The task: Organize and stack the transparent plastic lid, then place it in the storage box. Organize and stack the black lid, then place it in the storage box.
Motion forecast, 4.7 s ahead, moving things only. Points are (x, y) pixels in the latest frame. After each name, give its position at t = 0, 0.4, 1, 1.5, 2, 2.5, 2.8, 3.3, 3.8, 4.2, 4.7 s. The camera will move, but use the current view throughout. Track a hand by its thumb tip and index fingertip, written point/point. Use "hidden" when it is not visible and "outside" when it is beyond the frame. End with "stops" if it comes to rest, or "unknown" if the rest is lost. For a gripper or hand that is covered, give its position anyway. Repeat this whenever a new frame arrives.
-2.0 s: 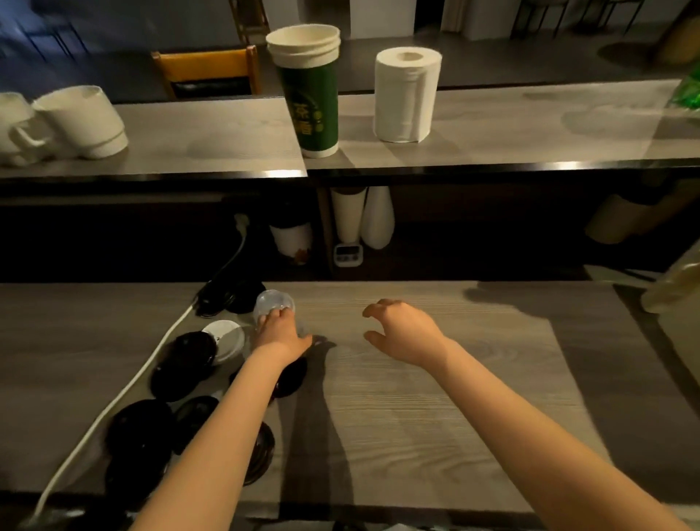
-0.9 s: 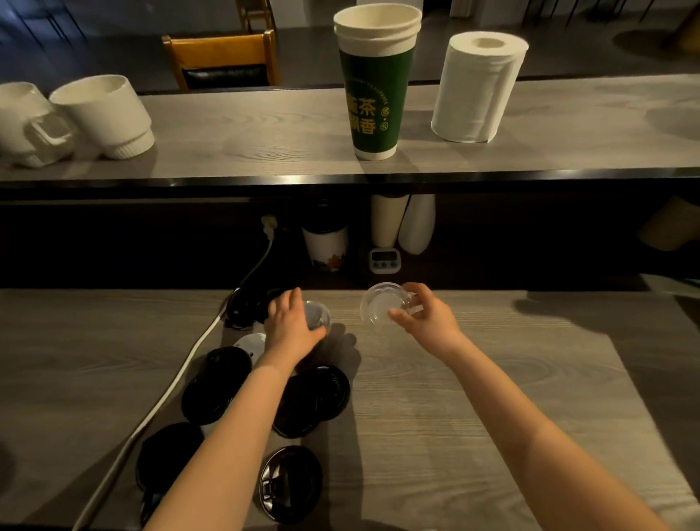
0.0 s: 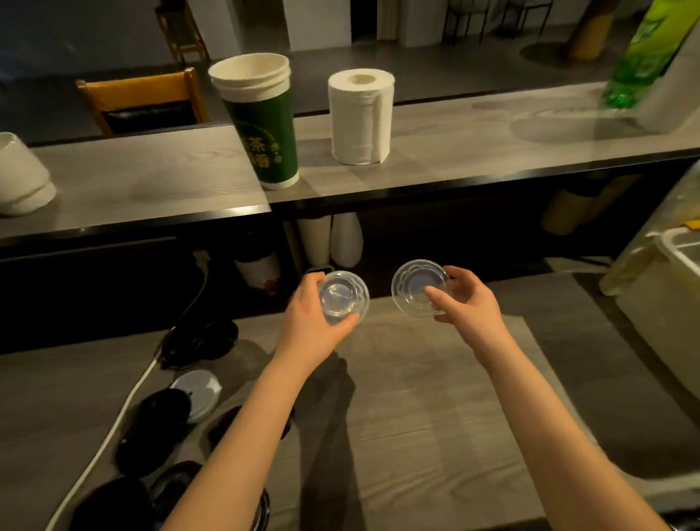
transparent plastic lid: (420, 288) (590, 276) outside (696, 280) (688, 281) outside hidden hidden hidden hidden hidden
transparent plastic lid: (342, 297) (492, 280) (642, 267) (672, 266) (674, 262) outside outside (699, 271) outside outside outside
left hand: (356, 313)/(326, 276) (520, 299)/(486, 256) (690, 282)/(650, 240) outside/(684, 238) outside/(693, 235) outside outside outside/(691, 246) outside/(688, 245) (617, 294)/(576, 259) (405, 375)/(371, 344)
right hand: (427, 287)/(441, 268) (611, 275)/(621, 256) outside outside outside outside outside outside outside (677, 262)/(654, 230) (461, 357)/(442, 325)

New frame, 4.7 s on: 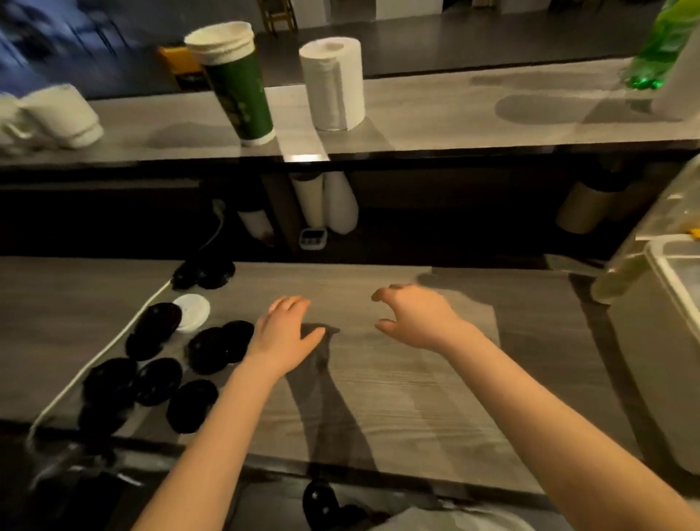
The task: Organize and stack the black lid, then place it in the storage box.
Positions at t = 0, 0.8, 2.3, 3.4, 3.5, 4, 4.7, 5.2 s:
glossy black cup lid: (237, 340) (234, 341) (576, 274) outside outside stops
flat black cup lid: (208, 350) (194, 332) (463, 246) outside outside outside outside outside
left hand: (323, 321)/(307, 292) (203, 351)/(189, 311) (478, 272)/(447, 206) outside/(699, 258) outside/(696, 250) outside outside (664, 324)/(640, 272)
right hand: (373, 316)/(370, 287) (240, 345)/(248, 318) (547, 287)/(614, 238) outside outside outside outside outside

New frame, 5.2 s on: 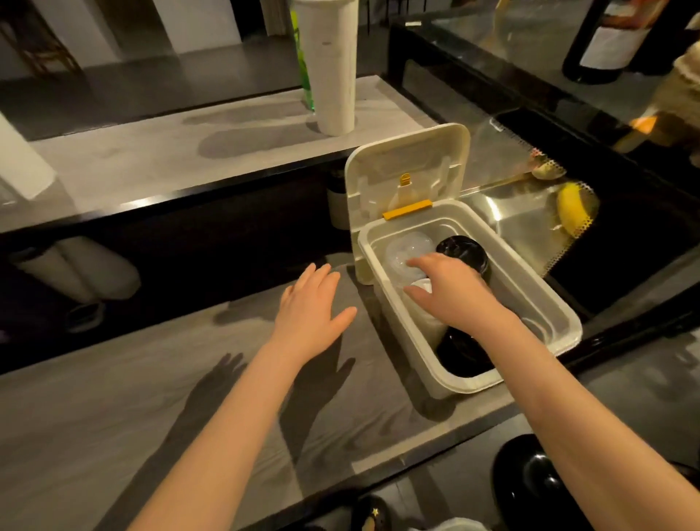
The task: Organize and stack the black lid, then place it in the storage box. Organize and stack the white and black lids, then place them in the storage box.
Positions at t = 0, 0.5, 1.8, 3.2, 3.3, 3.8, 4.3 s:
flat black cup lid with tab: hidden outside outside outside (32, 362) (264, 295) (392, 270)
white cup lid: outside outside outside (28, 374) (65, 357) (237, 291) (322, 272)
left hand: (355, 303)/(337, 264) (122, 391)/(98, 359) outside outside (25, 394)/outside (236, 315)/(201, 256) (331, 296)/(302, 234)
right hand: (405, 283)/(404, 254) (180, 369)/(180, 335) outside (64, 356)/(82, 326) (106, 340)/(122, 312) (294, 291)/(296, 267) (402, 260)/(408, 239)

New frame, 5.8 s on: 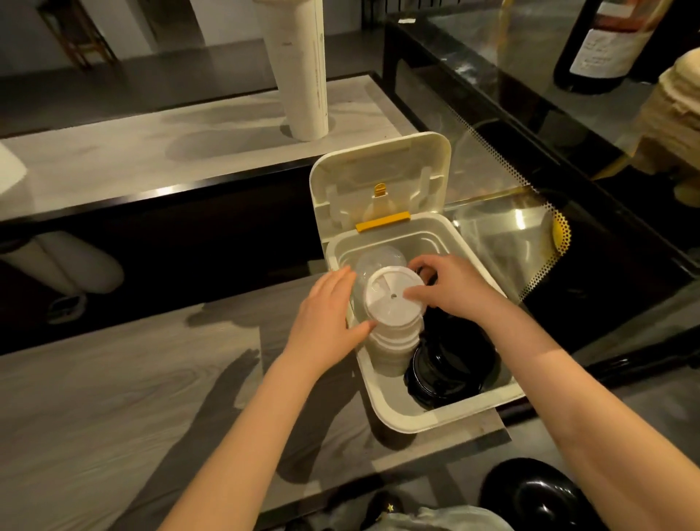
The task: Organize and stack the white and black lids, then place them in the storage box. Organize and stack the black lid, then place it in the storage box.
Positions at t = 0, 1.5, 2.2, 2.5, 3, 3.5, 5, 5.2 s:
left hand: (378, 318)/(356, 261) outside outside outside outside outside outside outside
right hand: (402, 294)/(403, 274) (40, 410)/(50, 372) outside outside outside outside outside outside

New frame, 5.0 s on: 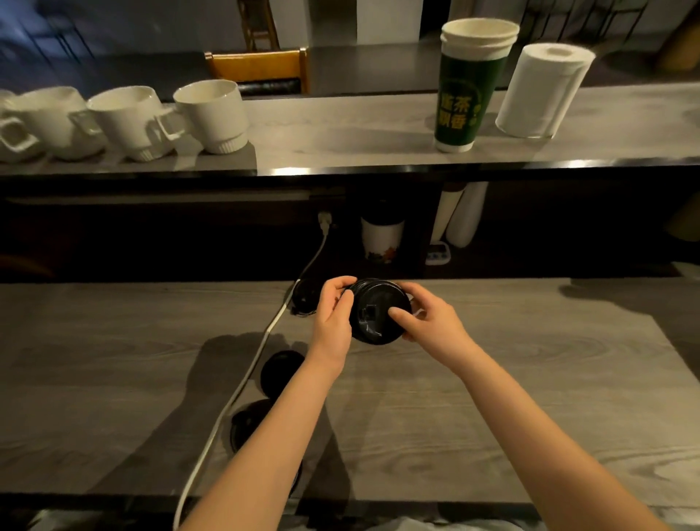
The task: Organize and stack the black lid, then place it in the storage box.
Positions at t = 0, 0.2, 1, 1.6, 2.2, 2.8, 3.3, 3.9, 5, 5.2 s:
glossy black cup lid: (376, 311) (372, 323) (381, 341) (392, 312) hidden hidden hidden hidden hidden hidden
glossy black cup lid: (282, 373) (282, 373) (295, 371) (376, 312) (388, 328) (359, 363) (436, 325) outside outside outside
flat black cup lid: (253, 424) (253, 424) (253, 424) (253, 424) (253, 424) (272, 418) (353, 332) (669, 301) outside outside
left hand: (352, 290)/(359, 280) (361, 307)/(357, 291) (304, 393)/(285, 352) (382, 338)/(359, 279) (340, 356)/(325, 311) (293, 431)/(271, 386) (372, 352)/(351, 301) (668, 328)/(633, 263) outside outside
right hand: (389, 308)/(388, 284) (383, 317)/(388, 300) (389, 339)/(397, 332) (395, 303)/(394, 298) (389, 324)/(395, 311) (360, 359)/(365, 343) (445, 320)/(449, 305) outside outside outside

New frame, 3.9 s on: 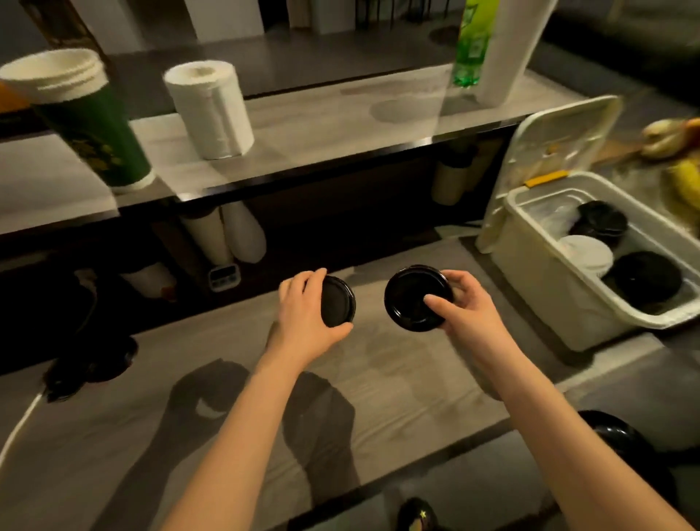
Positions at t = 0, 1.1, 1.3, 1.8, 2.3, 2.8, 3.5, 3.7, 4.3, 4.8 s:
glossy black cup lid: (418, 298) (650, 198) (617, 198) (614, 211) (648, 206) (648, 206) (648, 206) (648, 206) hidden hidden
flat black cup lid: (330, 301) (645, 185) (660, 181) (657, 184) outside outside outside outside hidden hidden
left hand: (353, 319)/(324, 264) (581, 241)/(558, 190) (588, 239)/(561, 189) (585, 235)/(556, 186) (627, 225)/(603, 153) (618, 254)/(593, 237) (552, 240)/(527, 217) (479, 258)/(453, 237) (229, 338)/(209, 318) (106, 380)/(70, 360)
right hand: (425, 298)/(435, 277) (653, 186)/(655, 171) (616, 185)/(607, 180) (604, 202)/(593, 179) (624, 189)/(616, 176) (673, 245)/(668, 235) (595, 230)/(582, 206) (525, 247)/(511, 220) (278, 325)/(274, 299) (169, 363)/(169, 333)

